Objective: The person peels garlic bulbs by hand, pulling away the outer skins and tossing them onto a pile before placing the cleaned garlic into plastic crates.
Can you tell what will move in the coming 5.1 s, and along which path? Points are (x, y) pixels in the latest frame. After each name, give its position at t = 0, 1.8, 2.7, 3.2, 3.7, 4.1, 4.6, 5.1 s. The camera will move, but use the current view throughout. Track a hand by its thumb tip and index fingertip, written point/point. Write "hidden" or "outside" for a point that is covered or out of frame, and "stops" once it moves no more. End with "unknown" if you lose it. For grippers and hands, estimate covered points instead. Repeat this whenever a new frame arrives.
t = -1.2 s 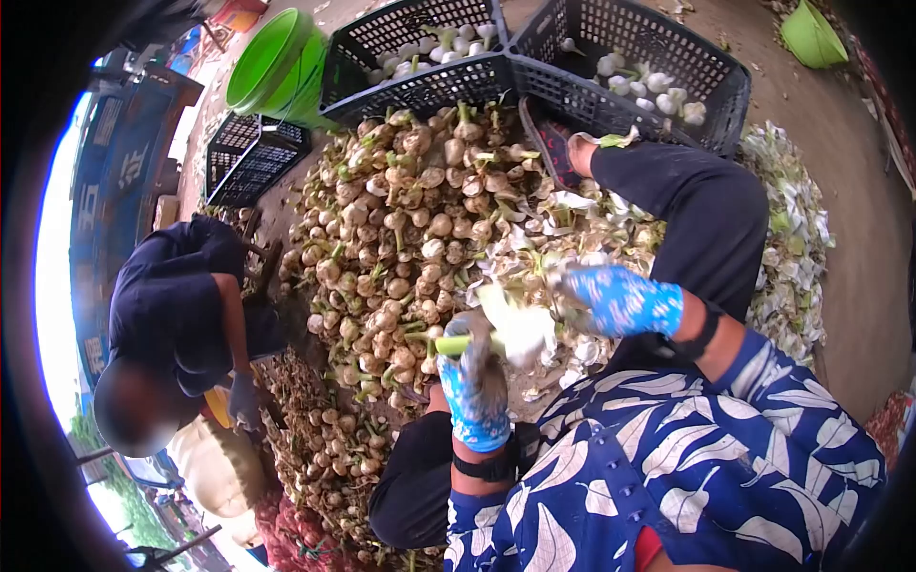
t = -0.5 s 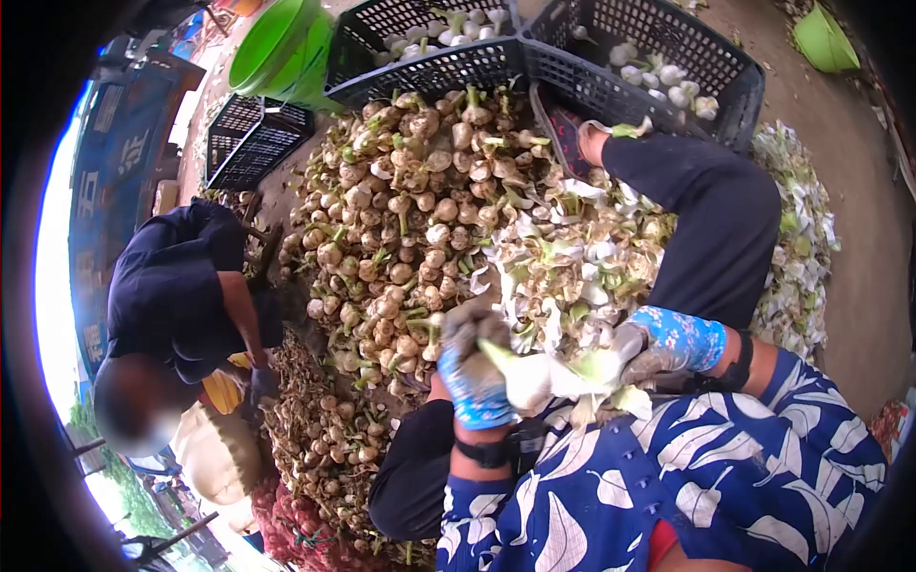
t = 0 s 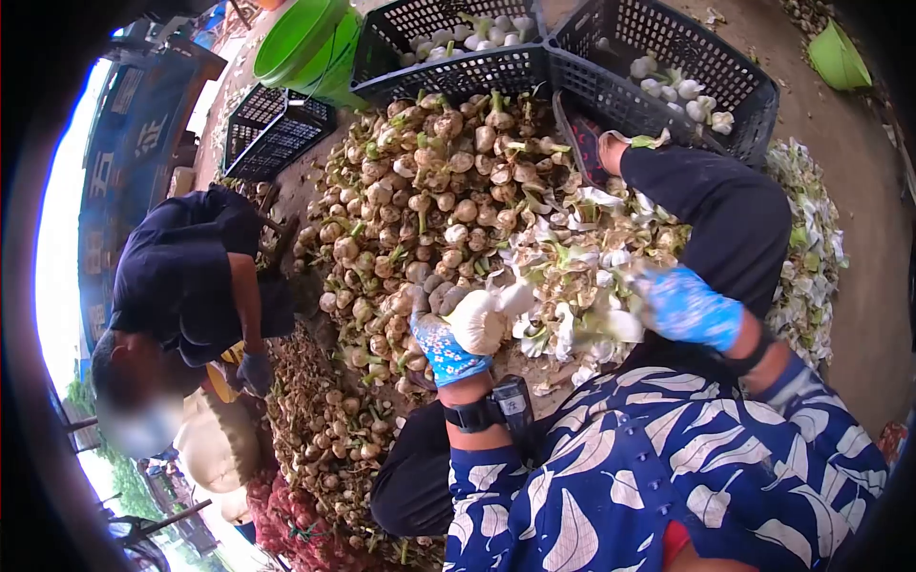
garlic bulb: hidden hidden (576, 315) (571, 346) (570, 327) (477, 289) hidden hidden
left hand: (422, 284)/(430, 272) (398, 281)/(378, 304) (584, 340)/(570, 281) (535, 322)/(561, 298) (548, 326)/(543, 305) (448, 302)/(457, 285) (514, 330)/(516, 329) (449, 298)/(434, 287)
right hand: (638, 325)/(621, 302) (525, 259)/(521, 246) (590, 322)/(584, 318) (637, 338)/(597, 347) (599, 284)/(598, 274) (680, 285)/(652, 260) (599, 305)/(571, 283) (527, 244)/(513, 227)

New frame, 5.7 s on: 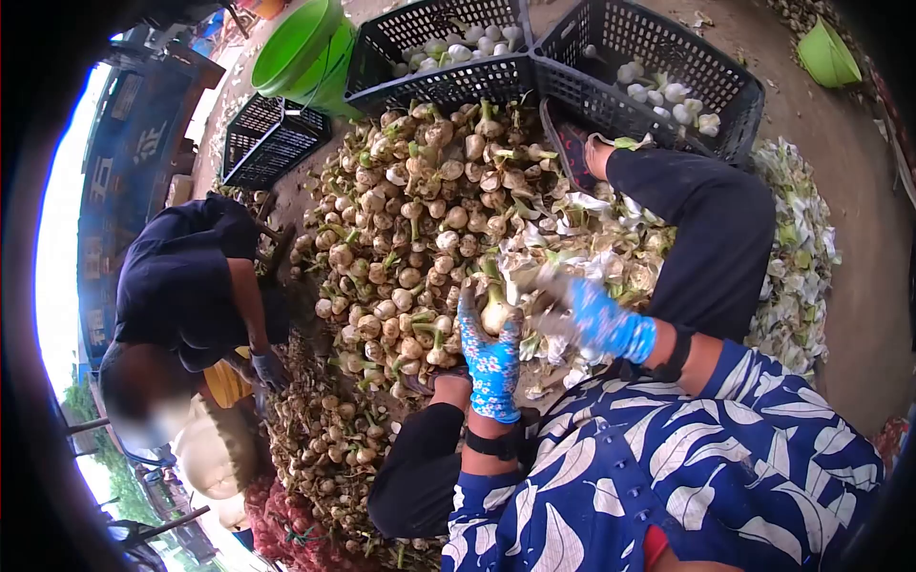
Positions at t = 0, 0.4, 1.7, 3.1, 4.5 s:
garlic bulb: (498, 313) (553, 345) (562, 339) hidden hidden
left hand: (517, 312)/(472, 286) (566, 361)/(541, 308) (542, 334)/(539, 331) (447, 260)/(435, 260) (542, 334)/(531, 324)
right hand: (532, 328)/(516, 289) (567, 336)/(566, 328) (578, 320)/(582, 309) (536, 287)/(528, 275) (561, 350)/(551, 334)

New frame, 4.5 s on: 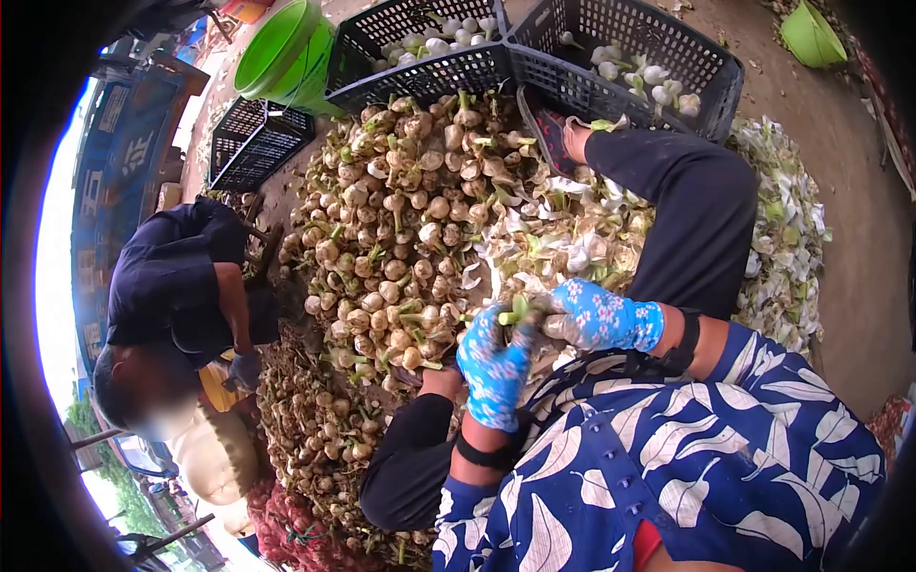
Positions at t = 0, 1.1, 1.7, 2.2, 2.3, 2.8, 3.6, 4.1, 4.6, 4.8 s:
garlic bulb: (527, 322) (503, 304) hidden hidden hidden hidden hidden hidden hidden hidden
garlic bulb: hidden hidden hidden (499, 301) (516, 308) (541, 331) (555, 356) (512, 314) (523, 342) (525, 380)
left hand: (518, 313)/(507, 304) (494, 321)/(483, 302) (453, 270)/(444, 262) (517, 320)/(488, 283) (530, 328)/(506, 291) (539, 339)/(524, 307) (526, 346)/(524, 333) (508, 329)/(503, 317) (521, 364)/(531, 353) (498, 402)/(492, 404)
right hand: (537, 328)/(527, 313) (554, 305)/(534, 277) (562, 197)/(550, 178) (495, 284)/(501, 299) (516, 294)/(519, 308) (550, 328)/(535, 317) (629, 312)/(608, 314) (537, 326)/(541, 302) (540, 333)/(544, 320) (554, 338)/(557, 329)

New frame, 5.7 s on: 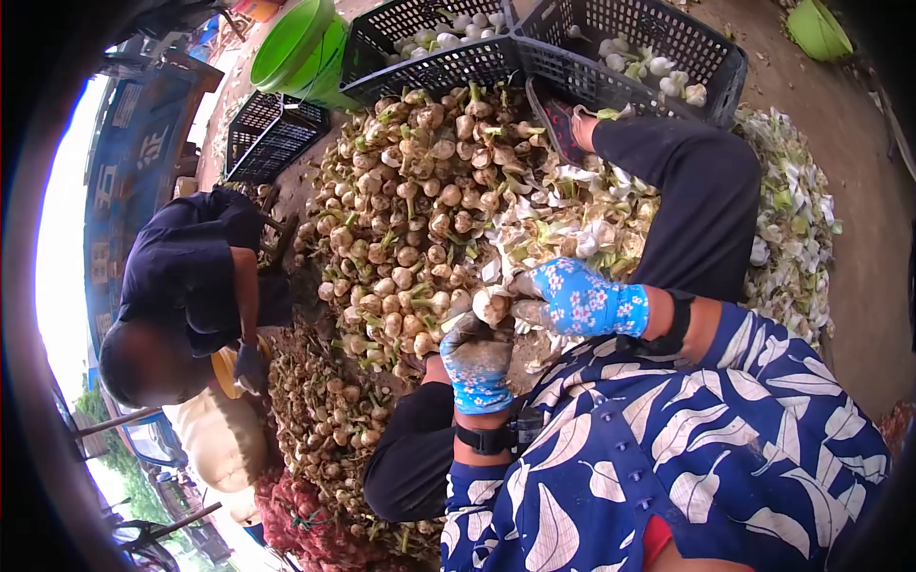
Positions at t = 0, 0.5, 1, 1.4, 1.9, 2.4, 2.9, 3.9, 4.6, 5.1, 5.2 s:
garlic bulb: (491, 305) (500, 346) (509, 300) (533, 227) hidden hidden hidden hidden hidden hidden hidden
garlic bulb: hidden hidden hidden hidden hidden (547, 265) (534, 309) (439, 285) hidden hidden hidden
garlic bulb: hidden hidden hidden hidden hidden hidden hidden hidden (491, 278) (502, 285) (508, 292)
left hand: (467, 321)/(472, 299) (500, 307)/(488, 295) (481, 310)/(479, 298) (510, 283)/(512, 267) (472, 277)/(462, 263) (555, 284)/(518, 239) (503, 302)/(540, 283) (409, 303)/(418, 279) (486, 283)/(467, 272) (504, 293)/(471, 249) (512, 304)/(479, 260)
right hand: (521, 313)/(512, 293) (545, 349)/(525, 349) (548, 331)/(542, 315) (560, 248)/(532, 223) (555, 234)/(548, 217) (545, 257)/(541, 252) (568, 292)/(551, 297) (627, 346)/(619, 336) (570, 124)/(556, 105) (492, 258)/(512, 268) (505, 269)/(526, 278)

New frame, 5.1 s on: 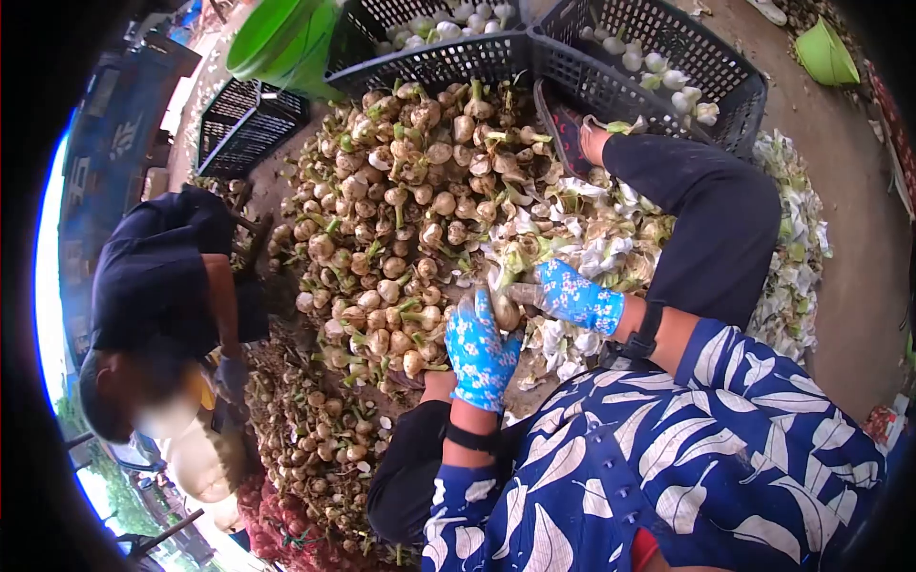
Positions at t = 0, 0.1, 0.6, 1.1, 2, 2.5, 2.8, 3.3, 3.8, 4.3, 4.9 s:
garlic bulb: (504, 307) (505, 311) (497, 293) (521, 351) (527, 7) (535, 2) stops
garlic bulb: hidden hidden hidden hidden hidden (508, 289) (531, 322) (535, 332) (542, 344) (538, 329) (452, 293)
left hand: (518, 329)/(484, 282) (528, 343)/(496, 298) (530, 350)/(515, 319) (500, 361)/(505, 342) (462, 241)/(453, 215) (495, 275)/(511, 274) (573, 349)/(540, 296) (584, 395)/(611, 352) (580, 384)/(577, 341) (548, 328)/(543, 323) (413, 310)/(429, 280)
right hand: (508, 293)/(526, 300) (524, 308)/(543, 314) (585, 337)/(584, 354) (587, 334)/(592, 322) (506, 259)/(511, 256) (529, 310)/(509, 271) (571, 306)/(569, 314) (604, 351)/(587, 363) (587, 346)/(582, 356) (582, 344)/(588, 347) (624, 388)/(611, 388)

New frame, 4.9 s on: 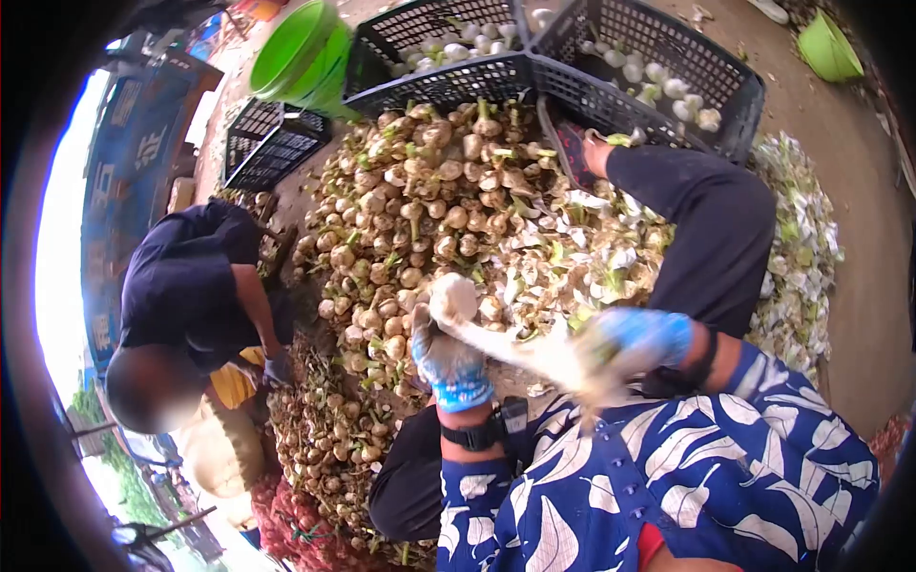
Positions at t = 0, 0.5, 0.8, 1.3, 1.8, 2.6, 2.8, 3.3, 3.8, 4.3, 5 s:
garlic bulb: (454, 299) (425, 134) (393, 63) hidden hidden hidden hidden hidden hidden hidden hidden
garlic bulb: hidden hidden hidden (462, 293) (537, 325) (530, 323) (539, 324) (491, 330) (515, 323) (476, 347) hidden
left hand: (414, 312)/(429, 285) (357, 202)/(369, 173) (431, 253)/(405, 254) (457, 303)/(455, 284) (554, 336)/(512, 294) (531, 319)/(490, 297) (544, 312)/(530, 310) (447, 330)/(470, 316) (526, 357)/(526, 324) (439, 375)/(443, 346) (450, 273)/(434, 271)
right hand: (596, 385)/(586, 385) (590, 329)/(587, 315) (571, 307)/(571, 299) (500, 304)/(482, 274) (539, 317)/(536, 309) (559, 320)/(556, 312) (559, 339)/(564, 323) (618, 276)/(602, 283) (546, 331)/(548, 320) (613, 331)/(609, 311) (509, 214)/(504, 208)

